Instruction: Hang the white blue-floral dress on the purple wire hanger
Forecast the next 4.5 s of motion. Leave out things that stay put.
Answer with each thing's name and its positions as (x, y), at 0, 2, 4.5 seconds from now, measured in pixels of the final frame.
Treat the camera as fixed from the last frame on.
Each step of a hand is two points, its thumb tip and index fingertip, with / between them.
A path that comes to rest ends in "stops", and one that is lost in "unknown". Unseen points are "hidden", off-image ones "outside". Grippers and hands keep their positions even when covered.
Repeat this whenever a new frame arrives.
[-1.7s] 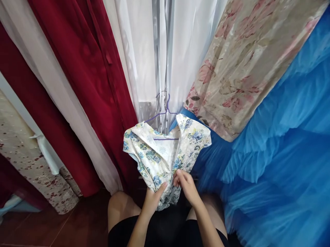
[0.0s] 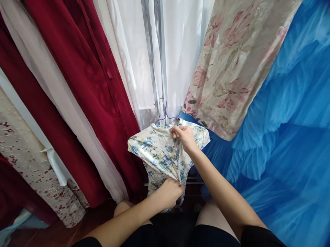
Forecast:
white blue-floral dress: (168, 158) (183, 194) (173, 164)
left hand: (174, 195)/(181, 192) (180, 165)/(182, 165) (143, 126)/(138, 133)

